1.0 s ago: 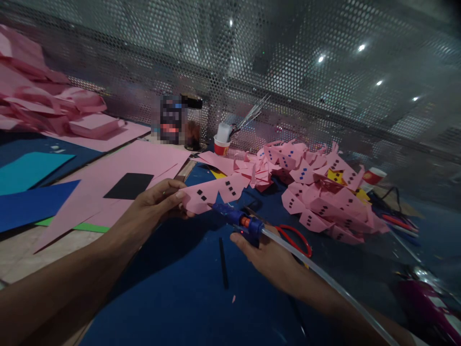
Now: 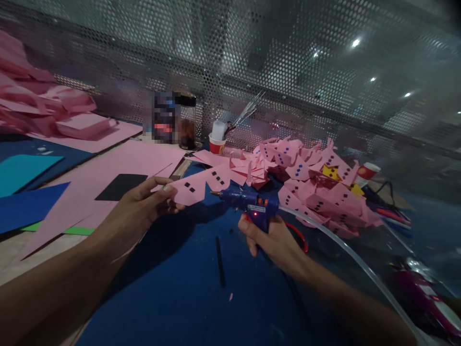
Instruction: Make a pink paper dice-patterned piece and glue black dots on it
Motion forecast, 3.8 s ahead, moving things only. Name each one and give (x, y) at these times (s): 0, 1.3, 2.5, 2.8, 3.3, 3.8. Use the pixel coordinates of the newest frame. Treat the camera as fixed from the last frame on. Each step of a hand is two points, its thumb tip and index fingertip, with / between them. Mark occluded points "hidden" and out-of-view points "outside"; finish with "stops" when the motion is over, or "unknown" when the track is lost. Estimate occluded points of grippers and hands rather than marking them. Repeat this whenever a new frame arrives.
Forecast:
pink paper cutout with black dots: (202, 184) (183, 168) (207, 187) (208, 188) stops
blue hot glue gun: (250, 203) (246, 200) (240, 213) (238, 214) stops
left hand: (179, 188)/(176, 188) (160, 188)/(158, 177) (183, 193)/(180, 193) stops
right hand: (241, 219)/(240, 227) (240, 210)/(248, 217) (231, 230)/(234, 230) (231, 231)/(236, 234) (231, 231)/(240, 239) (231, 230)/(237, 235)

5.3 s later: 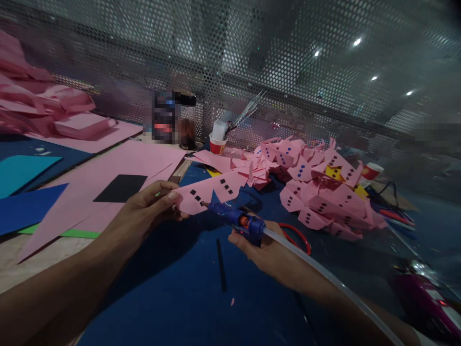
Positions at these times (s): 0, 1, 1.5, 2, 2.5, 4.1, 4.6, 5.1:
pink paper cutout with black dots: (210, 190) (210, 190) (209, 190) (206, 188) (202, 180) hidden hidden (226, 216)
blue hot glue gun: (239, 219) (237, 222) (238, 221) (243, 216) (269, 218) (403, 267) (382, 273) (372, 259)
left hand: (182, 196)/(181, 196) (183, 195)/(180, 194) (183, 193)/(181, 195) (182, 191)/(180, 193) (169, 186)/(171, 183) unknown
right hand: (233, 234)/(240, 240) (232, 237)/(234, 235) (232, 236)/(238, 239) (236, 232)/(238, 228) (278, 234)/(276, 217) (401, 292)/(408, 270) (390, 291)/(396, 275) (375, 271)/(381, 264)

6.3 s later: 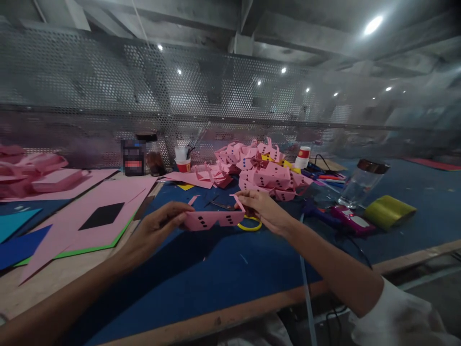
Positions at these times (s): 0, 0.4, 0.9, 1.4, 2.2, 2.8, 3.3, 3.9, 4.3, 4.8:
pink paper cutout with black dots: (214, 218) (210, 222) (209, 223) (211, 224) stops
left hand: (186, 216)/(191, 211) (185, 215)/(191, 210) (185, 215)/(190, 210) (182, 216)/(188, 215) (182, 223)/(185, 227) (183, 221)/(183, 228) (183, 225)/(186, 226) (177, 231)/(180, 229) (178, 229)/(180, 228) (179, 223)/(187, 221)
right hand: (236, 196)/(235, 197) (238, 199)/(236, 197) (233, 213)/(228, 215) (237, 210)/(231, 212) stops

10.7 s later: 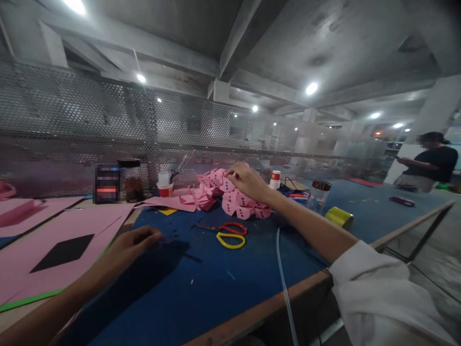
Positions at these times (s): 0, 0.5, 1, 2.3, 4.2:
triangular pink paper sheet: (47, 240) (47, 240) (47, 240) (54, 236) (142, 177)
right hand: (230, 176)/(226, 178) (203, 225)/(199, 228) (169, 235)/(168, 238) (102, 233)/(106, 224) (173, 163)/(175, 153)

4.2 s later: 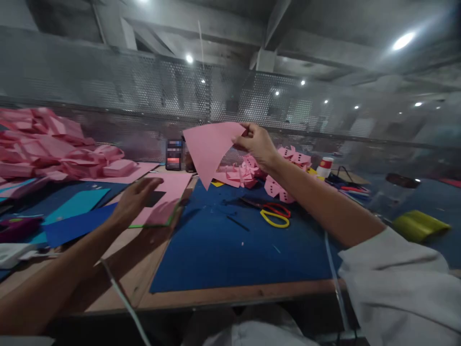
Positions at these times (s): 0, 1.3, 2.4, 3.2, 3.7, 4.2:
triangular pink paper sheet: (210, 148) (260, 182) (257, 189) (255, 187) (258, 194) (277, 177)
right hand: (232, 138)/(233, 127) (283, 181)/(268, 181) (282, 183)/(275, 183) (291, 173)/(282, 173) (273, 191)/(271, 194) (290, 180)/(287, 183)

